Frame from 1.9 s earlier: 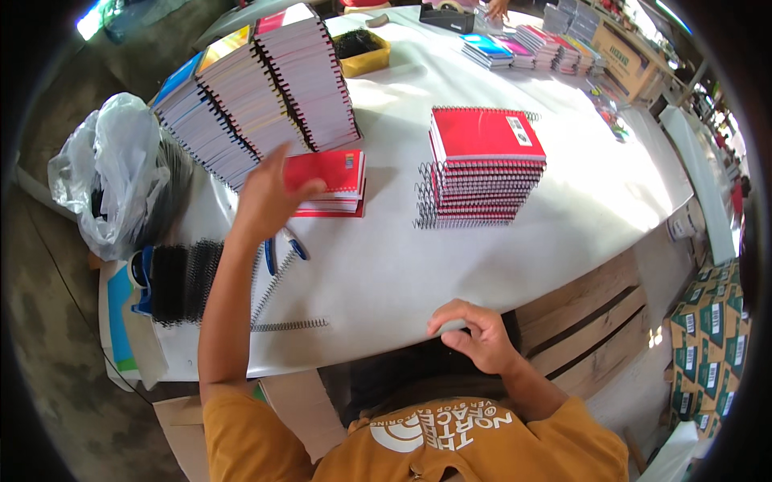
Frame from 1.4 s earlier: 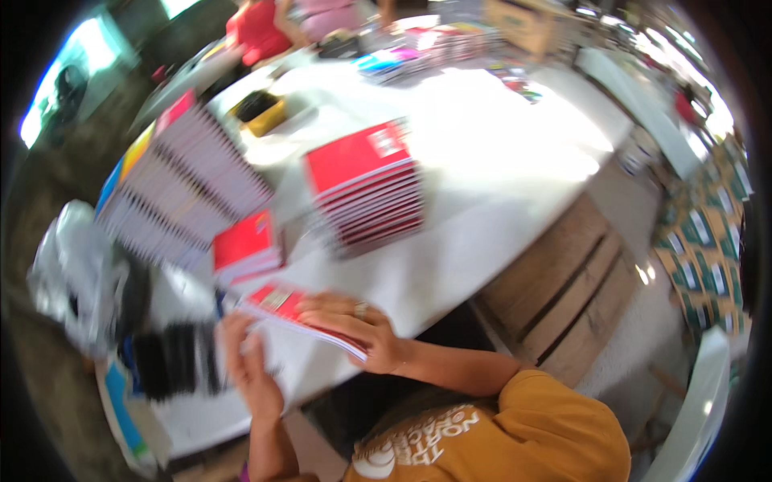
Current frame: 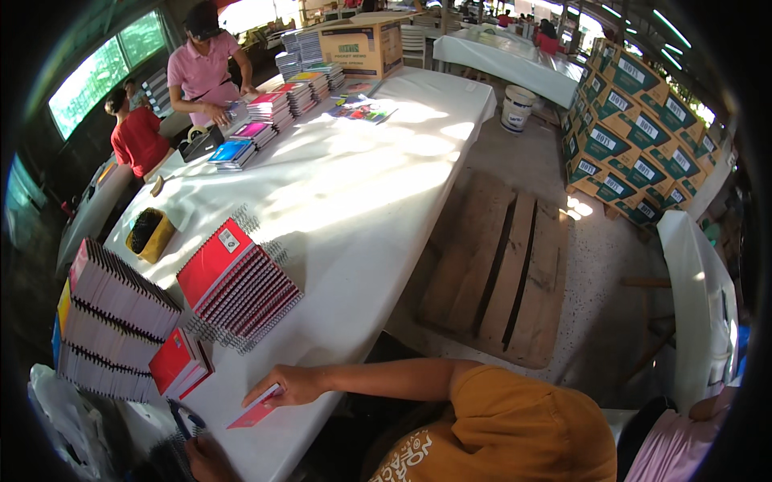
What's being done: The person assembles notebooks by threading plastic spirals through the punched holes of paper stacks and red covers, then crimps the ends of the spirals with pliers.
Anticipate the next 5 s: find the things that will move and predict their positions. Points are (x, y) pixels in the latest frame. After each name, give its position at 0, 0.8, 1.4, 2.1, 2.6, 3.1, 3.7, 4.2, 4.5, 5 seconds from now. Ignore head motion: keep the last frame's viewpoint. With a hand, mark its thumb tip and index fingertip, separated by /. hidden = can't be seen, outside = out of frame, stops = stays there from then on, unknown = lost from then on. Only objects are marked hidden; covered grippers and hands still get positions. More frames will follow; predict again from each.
red notebook: (256, 408) (255, 407) (263, 402) (265, 404) (265, 405) (268, 406) (270, 407) (274, 429) (287, 432) (290, 424)
black spiral coil: hidden hidden (228, 427) (227, 425) (229, 431) (234, 426) (240, 419) (221, 440) (245, 444) (238, 442)
left hand: (200, 441)/(195, 442) (248, 437)/(235, 419) (216, 431)/(236, 442) (219, 424)/(224, 426) (233, 428)/(221, 416) (239, 433)/(230, 423) (250, 426)/(222, 400) (325, 450)/(252, 439) (355, 456)/(288, 437) (341, 440)/(269, 427)
right hand: (267, 406)/(243, 404) (272, 411)/(246, 406) (272, 400)/(254, 394) (274, 400)/(255, 399) (275, 402)/(255, 399) (278, 401)/(260, 397) (281, 403)/(261, 399) (297, 423)/(266, 425) (300, 424)/(268, 425) (296, 430)/(255, 416)

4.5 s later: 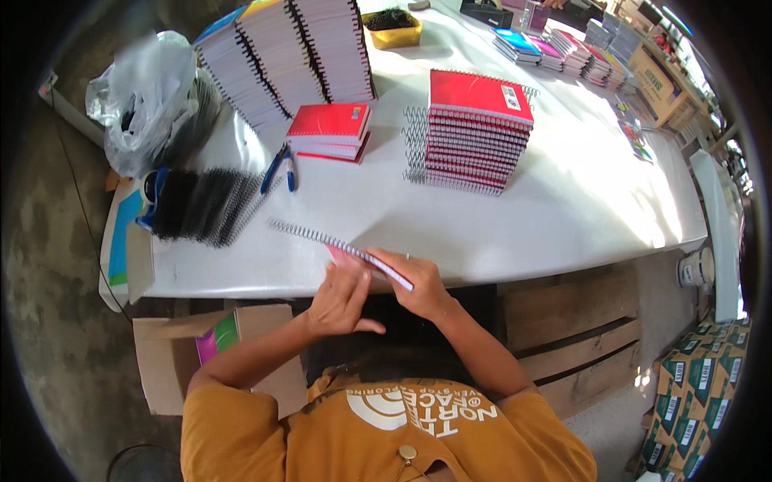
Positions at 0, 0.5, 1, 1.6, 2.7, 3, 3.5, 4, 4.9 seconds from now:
red notebook: (372, 266) (383, 264) (366, 251) (373, 253) (360, 273) (365, 270) (371, 252) (487, 93) (487, 93)
black spiral coil: (318, 236) (317, 230) (361, 250) (295, 229) (283, 245) (288, 239) (364, 249) (482, 107) hidden
left hand: (382, 339)/(365, 270) (394, 318)/(368, 248) (398, 273)/(338, 198) (375, 253)/(376, 240) (374, 261)/(381, 241) (378, 259)/(380, 244) (385, 258)/(390, 220) (452, 95)/(431, 81) (354, 129)/(343, 101)
right hand: (386, 272)/(369, 246) (377, 272)/(369, 228) (368, 267)/(366, 231) (363, 260)/(360, 244) (361, 263)/(350, 255) (362, 261)/(351, 252) (374, 254)/(368, 236) (548, 111)/(545, 90) (449, 77)/(459, 94)

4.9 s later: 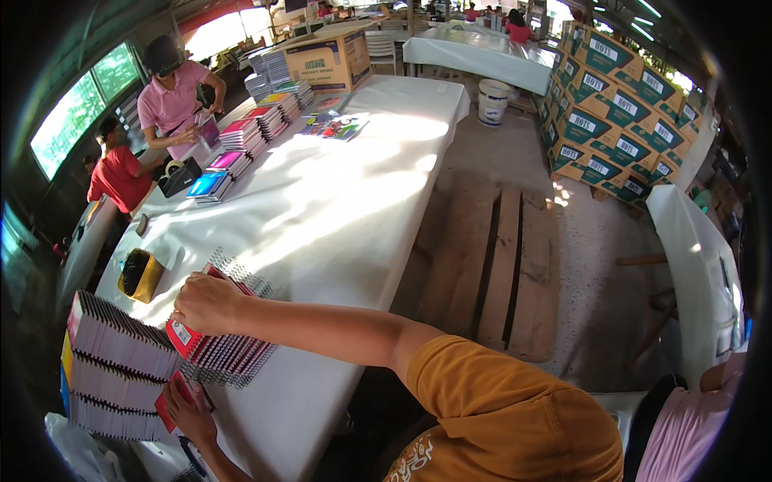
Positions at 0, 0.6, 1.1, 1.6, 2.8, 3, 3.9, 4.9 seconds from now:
red notebook: (176, 400) (180, 404) (176, 404) (214, 445) (244, 441) (245, 441) (267, 462) (288, 466)
black spiral coil: hidden hidden hidden hidden (231, 465) (226, 462) outside outside
left hand: (192, 391)/(168, 382) (205, 408)/(182, 382) (197, 406)/(181, 387) (216, 472)/(199, 450) (229, 471)/(240, 474) (224, 467)/(234, 471) (291, 468)/outside (340, 470)/(265, 468)
right hand: (176, 320)/(193, 316) (159, 338)/(150, 319) (248, 423)/(221, 422) (244, 435)/(227, 432) (259, 430)/(242, 429) (261, 431)/(244, 431) (281, 448)/(257, 451) (290, 460)/(266, 464)

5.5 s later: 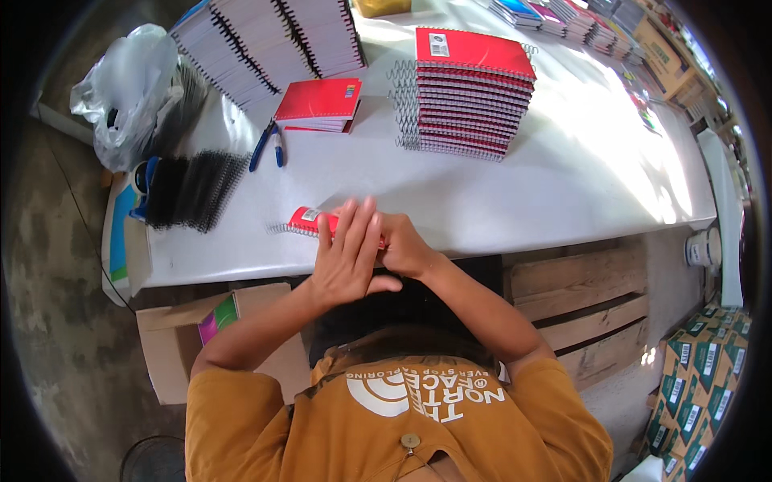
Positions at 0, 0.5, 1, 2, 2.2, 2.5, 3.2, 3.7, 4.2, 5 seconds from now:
red notebook: (323, 225) (340, 227) (361, 225) (349, 245) (351, 238) (331, 248) (342, 244) (339, 247) (334, 249) (332, 248)
black spiral coil: (304, 230) (297, 211) (281, 213) (270, 223) (269, 225) hidden hidden hidden hidden hidden
left hand: (395, 285)/(359, 210) (385, 276)/(342, 211) (368, 239)/(363, 203) (361, 224)/(370, 213) (367, 230)/(373, 215) (356, 225)/(365, 214) (361, 223)/(365, 218) (358, 225)/(362, 216) (358, 225)/(364, 218) (356, 228)/(362, 222)
right hand: (354, 246)/(342, 215) (356, 239)/(343, 222) (354, 235)/(344, 221) (350, 232)/(338, 216) (348, 234)/(344, 219) (336, 231)/(338, 224) (336, 232)/(347, 230) (338, 237)/(351, 233) (332, 236)/(352, 233) (332, 239)/(347, 231)

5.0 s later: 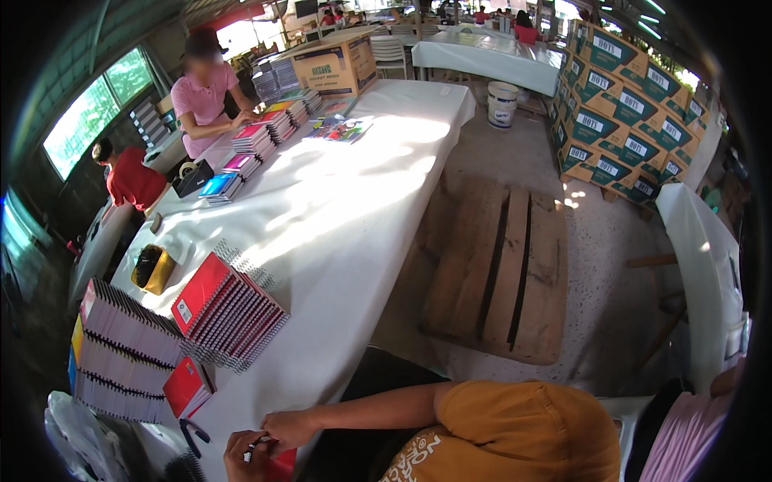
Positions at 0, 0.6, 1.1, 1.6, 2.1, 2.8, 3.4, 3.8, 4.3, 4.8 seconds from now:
red notebook: (281, 460) (283, 463) (232, 432) (156, 364) (190, 296) stops
red notebook: hidden hidden hidden hidden (174, 391) (234, 424) (249, 412) stops
black spiral coil: hidden hidden hidden (161, 322) (188, 275) hidden hidden hidden hidden hidden
black spiral coil: hidden hidden hidden hidden hidden hidden hidden (173, 470) (222, 430) (223, 432)
left hand: (262, 443)/(262, 436) (262, 442)/(262, 438) (264, 437)/(258, 437) (175, 378)/(163, 367) (175, 311)/(176, 321) (238, 441)/(227, 426) (217, 451)/(200, 444) (177, 470)/(174, 469) (216, 434)/(232, 441) (238, 431)/(204, 418)
right hand: (275, 456)/(279, 443) (272, 453)/(282, 444) (277, 453)/(277, 448) (197, 337)/(194, 300) (217, 264)/(217, 257) (263, 428)/(235, 417) (264, 405)/(253, 401) (256, 408)/(241, 404) (259, 405)/(244, 402) (264, 411)/(247, 408)

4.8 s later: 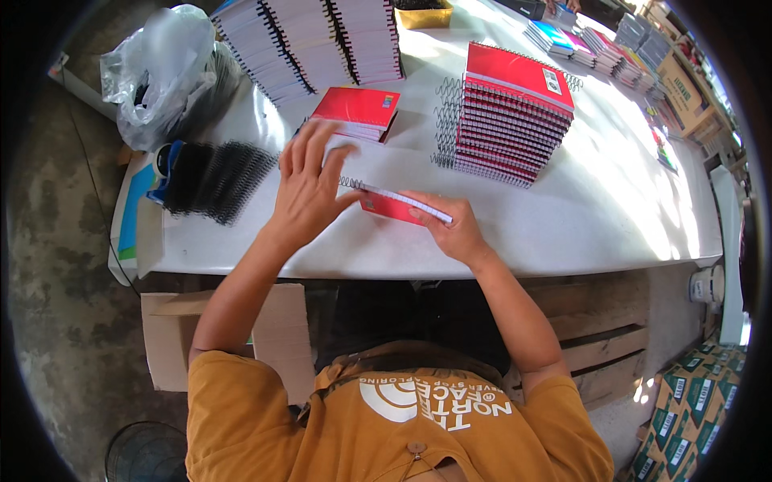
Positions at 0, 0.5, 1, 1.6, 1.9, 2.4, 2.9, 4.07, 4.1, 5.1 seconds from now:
red notebook: (402, 206) (380, 255) (371, 265) (376, 247) (377, 251) (371, 245) (368, 229) (472, 166) (492, 129) (518, 77)
black spiral coil: (350, 183) (319, 231) (277, 240) (350, 230) (337, 230) (327, 221) (355, 214) (464, 141) (481, 117) (508, 95)
left hand: (364, 199)/(351, 153) (378, 278)/(315, 211) (377, 282)/(311, 212) (366, 224)/(310, 174) (381, 282)/(321, 212) (396, 303)/(363, 233) (408, 307)/(395, 245) (422, 151)/(427, 123) (433, 122)/(436, 96) (364, 167)/(370, 146)
right hand: (412, 215)/(402, 194) (394, 255)/(380, 233) (378, 268)/(370, 246) (383, 255)/(372, 234) (390, 261)/(375, 238) (387, 254)/(372, 230) (385, 254)/(373, 224) (497, 159)/(512, 137) (526, 135)/(537, 117) (431, 223)/(451, 169)

